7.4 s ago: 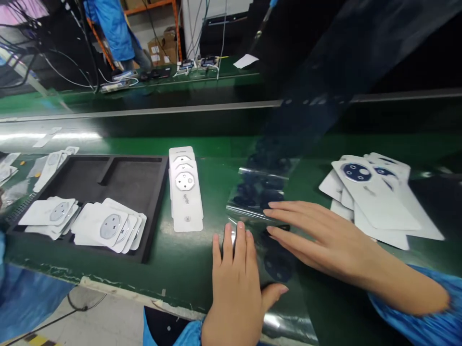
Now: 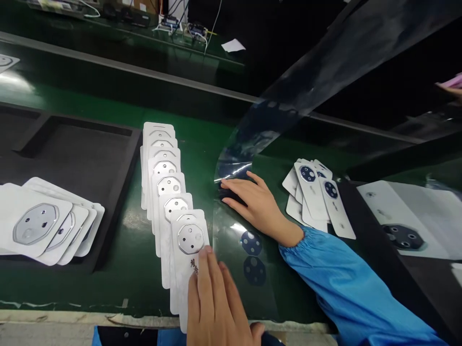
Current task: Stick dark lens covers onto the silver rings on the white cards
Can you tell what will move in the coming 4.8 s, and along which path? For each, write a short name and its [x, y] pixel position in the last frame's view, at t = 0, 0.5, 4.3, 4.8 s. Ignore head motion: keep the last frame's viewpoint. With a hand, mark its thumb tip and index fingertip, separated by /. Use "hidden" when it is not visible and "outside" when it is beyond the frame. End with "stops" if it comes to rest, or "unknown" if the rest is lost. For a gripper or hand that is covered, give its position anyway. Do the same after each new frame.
left hand: [256, 316]/[226, 263] [261, 312]/[238, 255] unknown
right hand: [228, 195]/[220, 182] [232, 200]/[227, 204] [196, 226]/[207, 197] [198, 227]/[205, 199]

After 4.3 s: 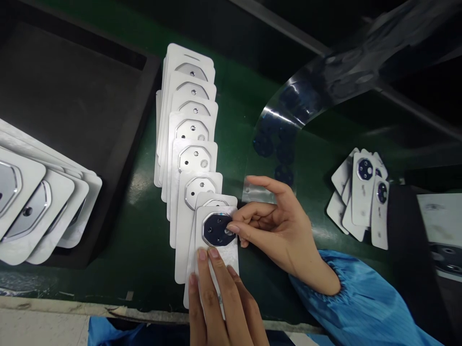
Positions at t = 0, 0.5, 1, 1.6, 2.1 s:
white card with silver ring: hidden hidden [215, 252] [245, 256] [394, 199]
clear film sheet with dark lens covers: hidden hidden [299, 215] [294, 237] [291, 249]
dark round lens cover: [217, 230] [217, 229] [217, 227] [253, 223] [422, 179]
right hand: [229, 221]/[247, 183] [229, 222]/[245, 186] [223, 218]/[225, 197] [331, 205]/[296, 207] outside/[461, 156]

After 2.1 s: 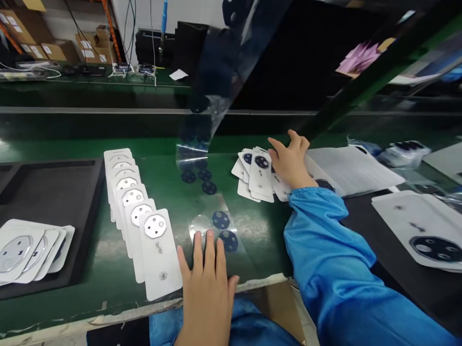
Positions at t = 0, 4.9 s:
white card with silver ring: [160, 253] [177, 253]
clear film sheet with dark lens covers: [218, 231] [197, 199]
left hand: [235, 271]/[222, 241] [201, 282]/[179, 248]
right hand: [265, 148]/[263, 147] [157, 212]/[171, 211]

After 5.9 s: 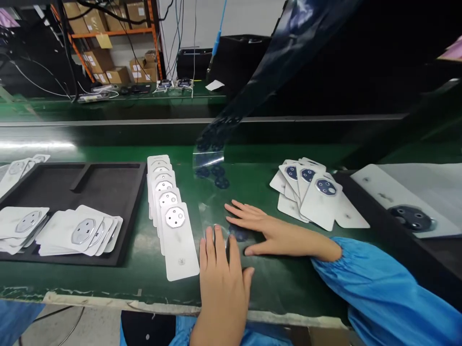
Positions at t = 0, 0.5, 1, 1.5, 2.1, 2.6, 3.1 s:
clear film sheet with dark lens covers: [235, 237] [239, 242] [235, 244] [235, 248] [235, 247] [238, 252] [242, 258]
left hand: [241, 264]/[235, 239] [237, 258]/[232, 249] [246, 260]/[234, 257] [264, 277]/[225, 237] [255, 266]/[220, 232] [225, 252]/[220, 233] [227, 253]/[220, 231]
right hand: [240, 240]/[227, 207] [236, 241]/[228, 222] [240, 233]/[232, 222] [237, 238]/[226, 223] [235, 235]/[223, 223] [236, 232]/[222, 223] [240, 232]/[230, 238]

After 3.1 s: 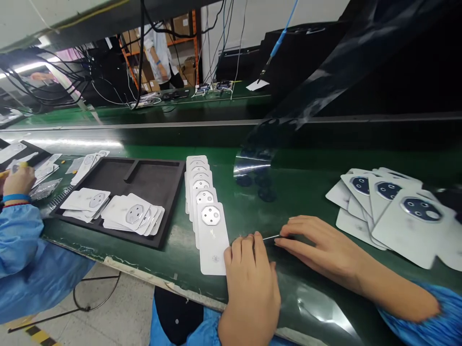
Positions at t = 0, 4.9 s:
left hand: [267, 261]/[260, 236] [257, 256]/[229, 240]
right hand: [287, 240]/[273, 244] [219, 209]/[220, 202]

